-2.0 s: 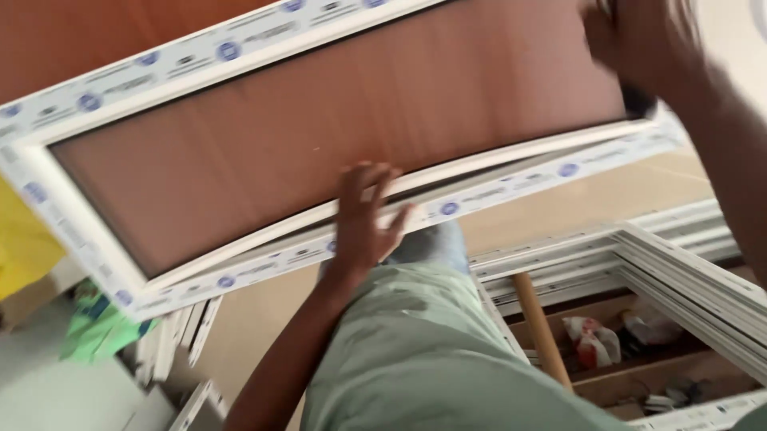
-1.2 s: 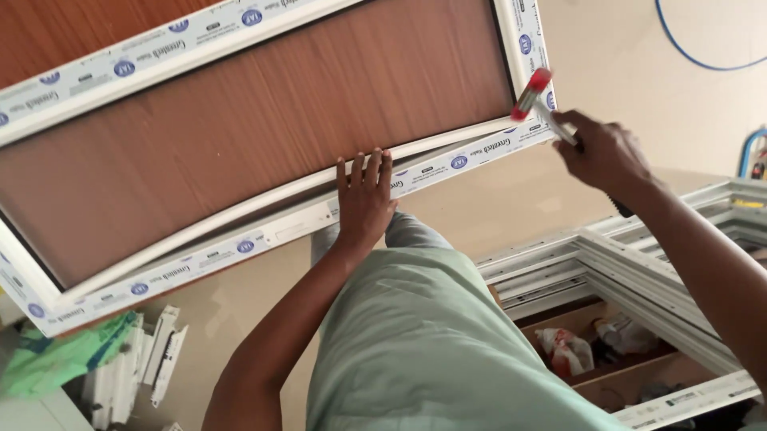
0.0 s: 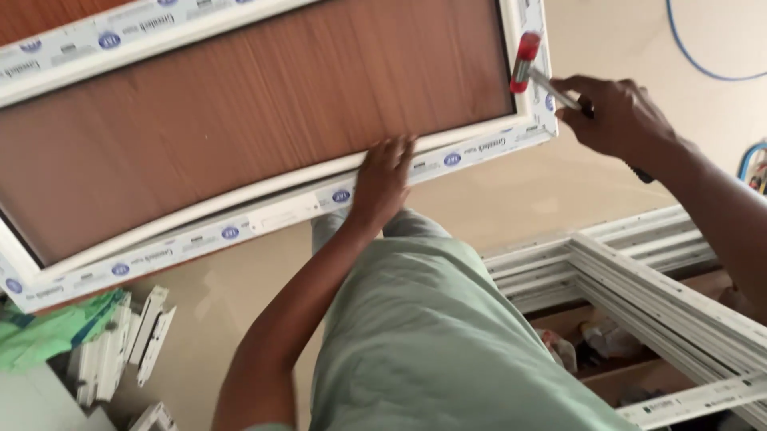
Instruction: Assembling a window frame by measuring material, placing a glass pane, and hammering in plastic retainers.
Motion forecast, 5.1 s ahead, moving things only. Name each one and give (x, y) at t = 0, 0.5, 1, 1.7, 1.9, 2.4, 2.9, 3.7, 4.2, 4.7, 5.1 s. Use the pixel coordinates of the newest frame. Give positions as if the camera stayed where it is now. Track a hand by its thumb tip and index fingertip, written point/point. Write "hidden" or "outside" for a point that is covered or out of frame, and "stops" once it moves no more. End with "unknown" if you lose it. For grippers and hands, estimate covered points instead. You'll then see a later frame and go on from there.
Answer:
red-tipped mallet with black grip: (575, 105) (562, 126) (550, 118) (491, 138) (484, 95) (468, 107) (434, 158) (416, 162) (367, 157) (313, 145) (297, 147)
long white plastic retainer strip: (285, 183) (290, 191) (251, 198) stops
left hand: (402, 178)/(411, 136) (293, 229)/(279, 186) (295, 233)/(282, 193) (293, 232)/(278, 193) (294, 234)/(277, 195) (291, 232)/(275, 195) (290, 229)/(275, 194) (286, 230)/(270, 198) (285, 227)/(265, 196) (127, 228)/(120, 272) (139, 234)/(127, 278)
right hand: (560, 115)/(557, 85) (546, 132)/(536, 106) (539, 132)/(523, 110) (479, 149)/(460, 127) (471, 105)/(452, 70) (465, 118)/(454, 94) (424, 168)/(402, 145) (403, 171)/(387, 148) (364, 164)/(336, 142) (310, 149)/(284, 124) (296, 153)/(272, 127)

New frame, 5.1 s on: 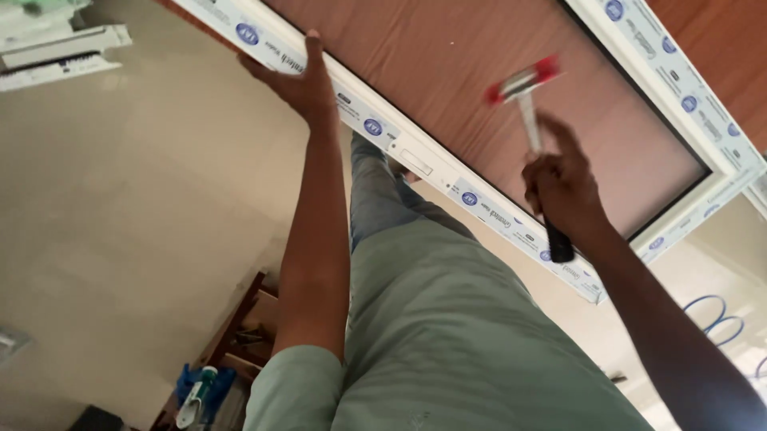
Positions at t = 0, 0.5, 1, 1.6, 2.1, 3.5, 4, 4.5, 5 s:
red-tipped mallet with black grip: (539, 158) (464, 163) (450, 134) (415, 143) outside outside outside outside outside
left hand: (312, 40)/(240, 52) (309, 36)/(236, 48) (300, 28)/(227, 45) (304, 33)/(225, 49) outside/(165, 2) outside/(178, 4) outside outside (224, 24)/(232, 33)
right hand: (537, 163)/(536, 120) (480, 145)/(475, 94) (443, 139)/(432, 94) (402, 141)/(400, 100) outside outside outside outside outside

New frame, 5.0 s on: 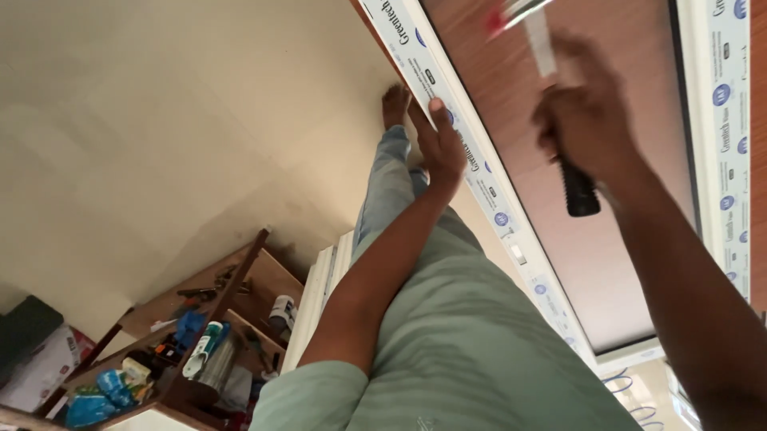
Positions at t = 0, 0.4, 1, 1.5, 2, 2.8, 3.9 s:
red-tipped mallet with black grip: (554, 96) (585, 133) (561, 202) (623, 240) (584, 313) (553, 166) (462, 49)
left hand: (435, 108)/(419, 95) (438, 103)/(412, 90) (439, 103)/(421, 87) (440, 107)/(424, 95) (438, 104)/(403, 90) outside (418, 24)/outside
right hand: (554, 97)/(551, 43) (566, 144)/(573, 92) (552, 199)/(545, 156) (608, 250)/(615, 203) (576, 304)/(591, 272) (538, 160)/(562, 107) (467, 52)/outside

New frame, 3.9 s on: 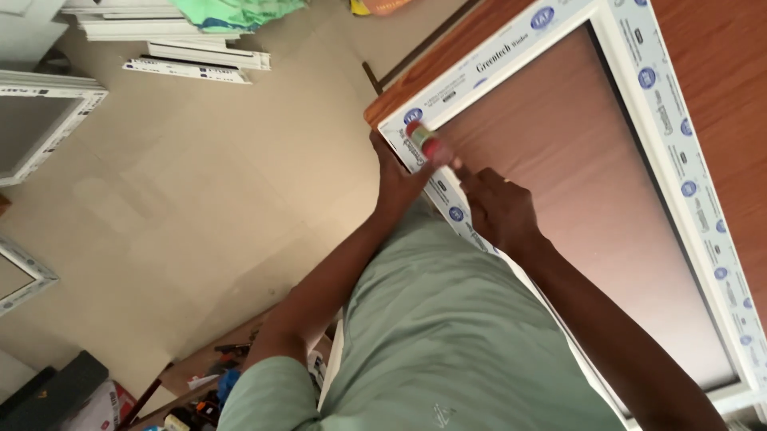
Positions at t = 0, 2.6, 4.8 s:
red-tipped mallet with black grip: (470, 186) outside (754, 284)
left hand: (436, 158)/(389, 121) (444, 160)/(430, 143) outside
right hand: (474, 185)/(457, 152) outside unknown

